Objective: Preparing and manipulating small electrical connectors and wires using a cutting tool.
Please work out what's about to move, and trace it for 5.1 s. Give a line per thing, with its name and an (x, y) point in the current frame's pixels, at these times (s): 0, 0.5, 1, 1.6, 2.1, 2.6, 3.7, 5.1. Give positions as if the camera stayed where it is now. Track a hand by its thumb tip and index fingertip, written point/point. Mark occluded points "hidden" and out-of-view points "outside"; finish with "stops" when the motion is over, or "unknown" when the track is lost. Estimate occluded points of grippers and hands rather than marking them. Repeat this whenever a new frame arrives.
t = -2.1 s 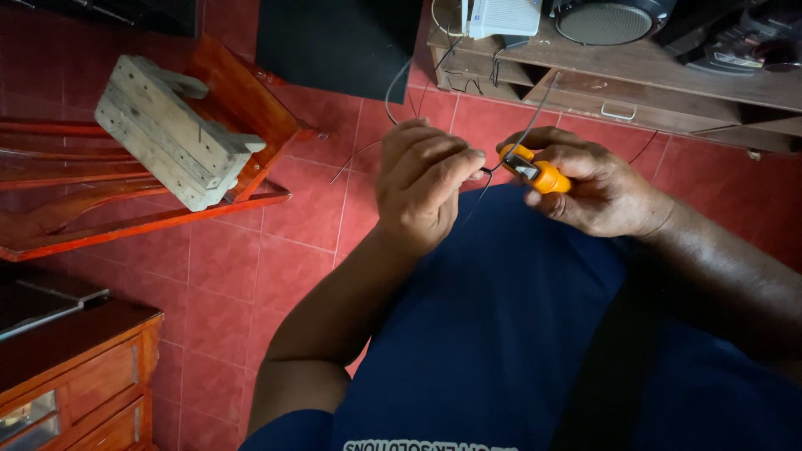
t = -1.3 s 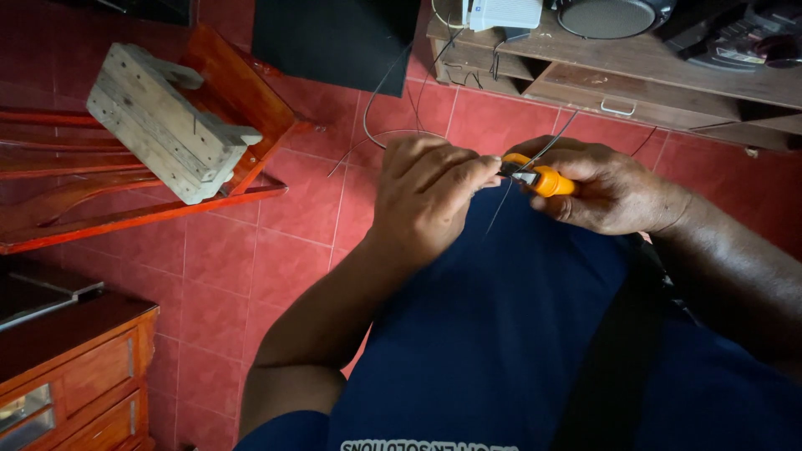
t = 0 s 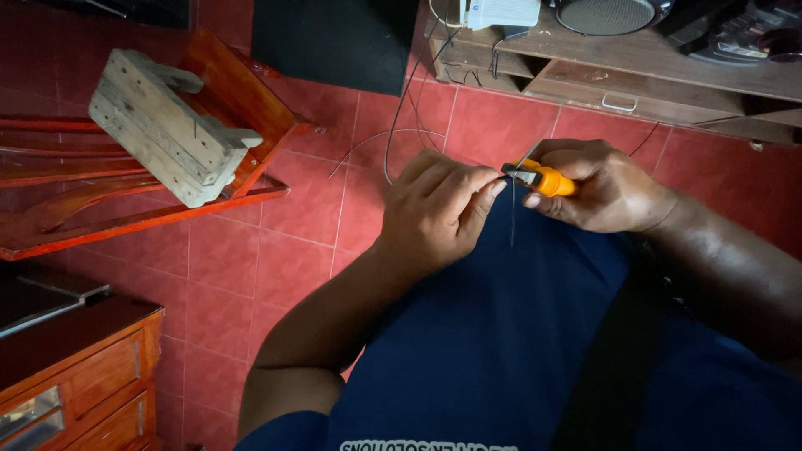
orange-handled cutting pliers: (541, 178) (535, 129) (577, 93) (542, 167) (546, 185) (548, 187) (544, 193) (524, 168)
thin black cable: (504, 175) (466, 135) (459, 132) (471, 152) (488, 170) (497, 172) (496, 186) (466, 149)
left hand: (503, 182)/(493, 176) (464, 150)/(461, 135) (453, 140)/(445, 131) (462, 149)/(458, 140) (479, 164)/(476, 161) (487, 179)/(491, 169) (495, 187)/(483, 195) (465, 159)/(467, 157)
right hand: (528, 209)/(525, 190) (535, 164)/(522, 129) (570, 138)/(551, 106) (553, 215)/(517, 184) (565, 230)/(520, 189) (567, 229)/(523, 187) (561, 228)/(518, 207) (531, 215)/(518, 177)

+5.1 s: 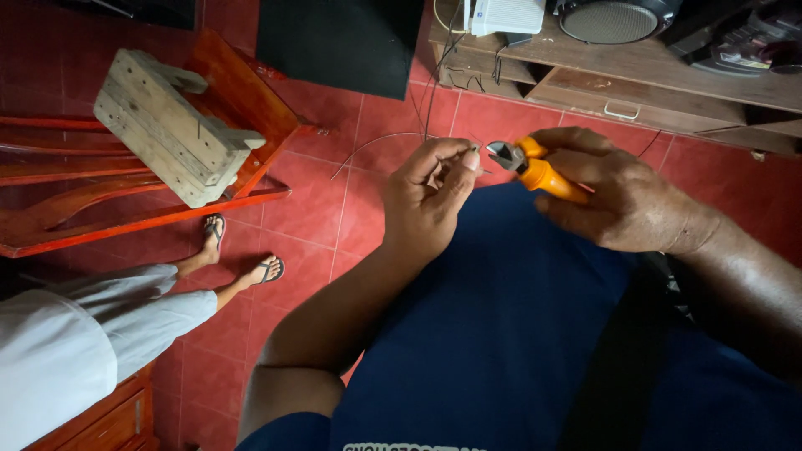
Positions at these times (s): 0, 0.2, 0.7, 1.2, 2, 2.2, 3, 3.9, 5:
orange-handled cutting pliers: (534, 168) (536, 165) (532, 167) (547, 158) (555, 130) (573, 138) outside outside (331, 71)
thin black cable: (475, 148) (476, 149) (481, 151) (465, 139) (461, 117) (500, 113) (506, 87) (546, 7) (411, 45)
left hand: (474, 158)/(476, 156) (476, 160)/(475, 156) (479, 162)/(481, 158) (465, 151)/(468, 149) (460, 128)/(470, 114) (498, 127)/(507, 115) (504, 95)/(506, 91) (544, 12)/(550, 9) (416, 113)/(418, 97)
right hand: (539, 215)/(527, 177) (539, 207)/(526, 166) (537, 208)/(529, 166) (542, 194)/(549, 167) (566, 174)/(557, 145) (580, 182)/(574, 152) (706, 8)/outside (685, 19)/outside (344, 124)/(317, 109)

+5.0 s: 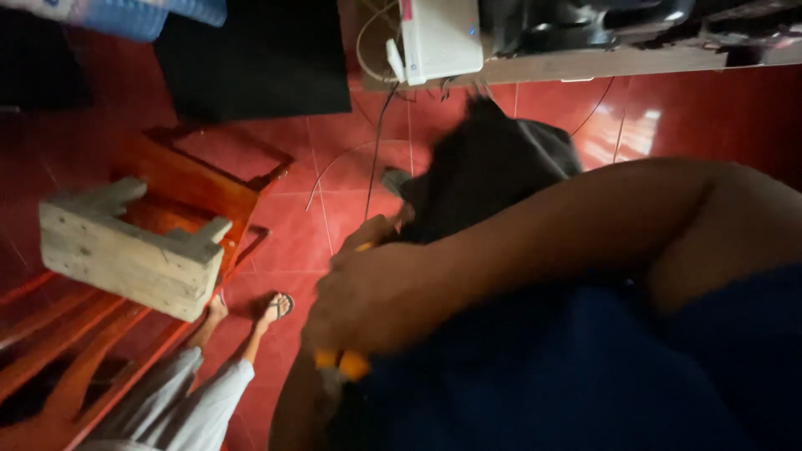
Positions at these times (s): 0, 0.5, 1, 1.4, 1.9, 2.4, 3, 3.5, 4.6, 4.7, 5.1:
orange-handled cutting pliers: (341, 363) (438, 320) (453, 340) (418, 433) (411, 433) (445, 352) (485, 253) stops
thin black cable: (373, 169) (343, 157) (442, 233) (414, 249) (366, 331) (390, 290) (421, 269) hidden (420, 160) (408, 152) (403, 113)
orange plastic stripping tool: hidden hidden hidden hidden hidden hidden (448, 255) (505, 250) (486, 202) (421, 187) (320, 152)
left hand: (398, 233)/(395, 214) (318, 278)/(323, 247) (452, 269)/(411, 228) (422, 259)/(404, 248) (389, 334)/(351, 331) (401, 295)/(371, 283) (425, 276)/(402, 270) (428, 259)/(421, 201) (465, 220)/(469, 197) (432, 201)/(424, 185) (307, 180)/(301, 153)
right hand: (354, 348)/(327, 347) (463, 305)/(439, 287) (470, 308)/(446, 282) (441, 377)/(422, 361) (442, 370)/(414, 350) (380, 315)/(366, 289) (488, 236)/(482, 220) (591, 247)/(576, 218) (432, 165)/(415, 174) (435, 136)/(423, 145) (427, 109)/(423, 97)

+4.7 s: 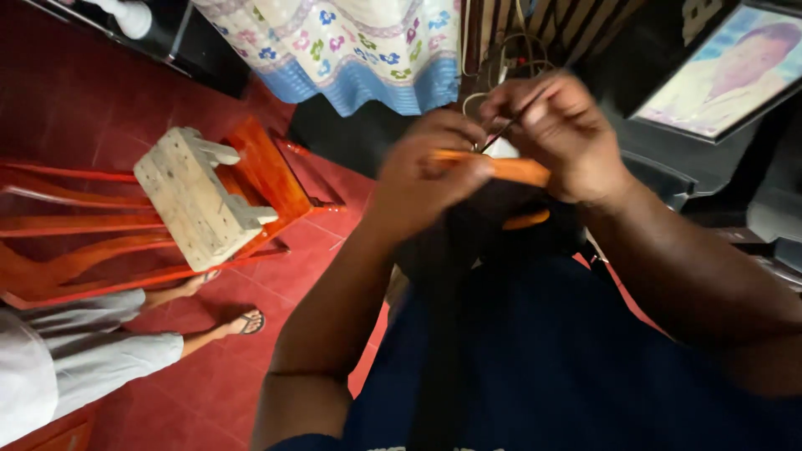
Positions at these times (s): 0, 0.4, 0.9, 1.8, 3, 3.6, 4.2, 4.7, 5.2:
thin black cable: (504, 128) (521, 93) (493, 106) (464, 132) (515, 110) (523, 159) (536, 156) (536, 158) (529, 155)
orange plastic stripping tool: (491, 167) (440, 110) (440, 118) (440, 92) (461, 142) (459, 89) (461, 79) (459, 78) (468, 87)
left hand: (494, 177)/(492, 169) (421, 121)/(426, 106) (430, 136)/(426, 88) (448, 124)/(449, 86) (447, 143)/(472, 125) (440, 97)/(472, 77) (438, 90)/(469, 65) (439, 89)/(468, 65) (447, 97)/(478, 76)
right hand: (525, 126)/(517, 125) (536, 97)/(539, 88) (493, 121)/(489, 105) (458, 146)/(469, 134) (517, 140)/(523, 131) (526, 178)/(537, 174) (539, 175)/(548, 176) (541, 177)/(550, 179) (534, 173)/(543, 172)

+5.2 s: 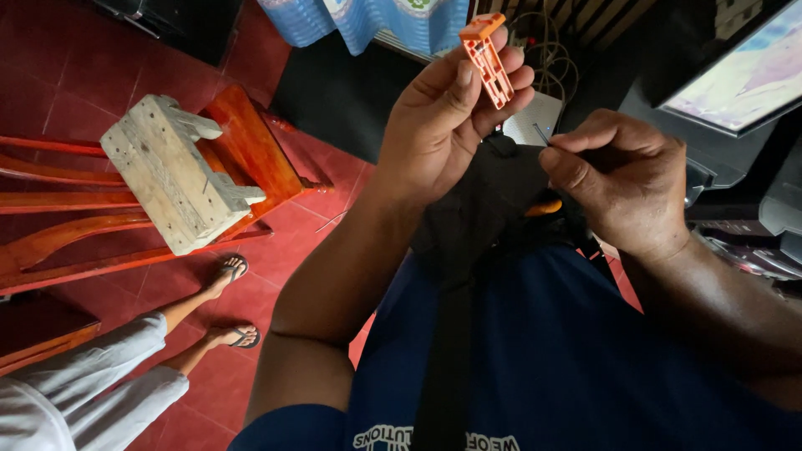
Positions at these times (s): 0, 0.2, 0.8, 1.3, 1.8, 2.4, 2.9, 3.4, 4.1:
thin black cable: (545, 138) (545, 138) (537, 132) (533, 130) (533, 133) (528, 139) (527, 142) (523, 142) (530, 144)
orange plastic stripping tool: (486, 61) (488, 67) (511, 93) (514, 105) (515, 109) (503, 114) (494, 114) (490, 110) (443, 108)
left hand: (463, 71)/(497, 50) (465, 74)/(499, 53) (492, 105)/(512, 77) (496, 114)/(518, 79) (475, 99)/(524, 105) (498, 109)/(520, 107) (511, 128)/(515, 108) (505, 114)/(508, 107) (489, 116)/(467, 112)
right hand: (549, 157)/(559, 156) (550, 155)/(557, 154) (539, 153)/(550, 149) (536, 149)/(550, 146) (535, 147)/(554, 146) (526, 150)/(547, 151) (523, 157)/(547, 156) (528, 160)/(548, 160) (535, 163)/(555, 163)

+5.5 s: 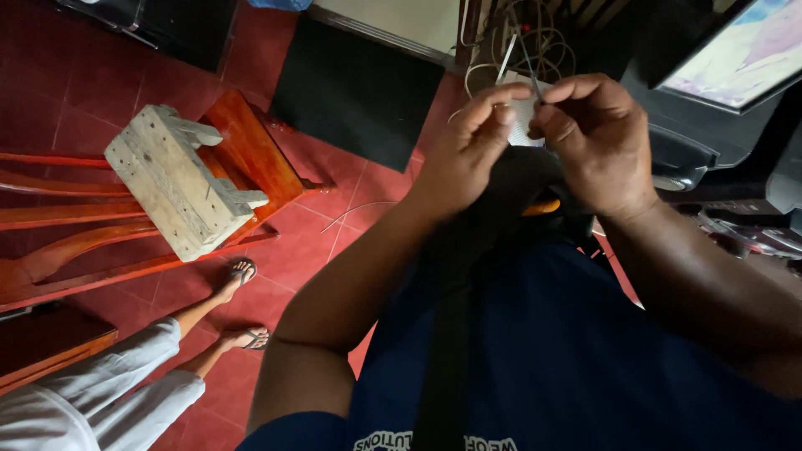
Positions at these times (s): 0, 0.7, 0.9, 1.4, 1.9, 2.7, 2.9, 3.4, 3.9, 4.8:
thin black cable: (538, 93) (522, 93) (514, 96) (511, 86) (474, 70) (522, 98) (492, 98) (524, 110) (468, 185) (442, 130)
left hand: (507, 114)/(528, 92) (525, 106)/(546, 105) (515, 109)/(533, 100) (508, 109)/(523, 99) (470, 74)/(487, 61) (536, 109)/(520, 51) (499, 113)/(490, 63) (511, 135)/(512, 119) (410, 194)/(412, 183) (392, 297)/(399, 296)
right hand: (543, 114)/(551, 99) (500, 146)/(515, 114) (504, 144)/(514, 119) (519, 148)/(525, 127) (647, 121)/(650, 122) (510, 147)/(509, 136) (503, 145)/(497, 129) (540, 190)/(540, 156) (476, 214)/(468, 221) (444, 145)/(440, 162)

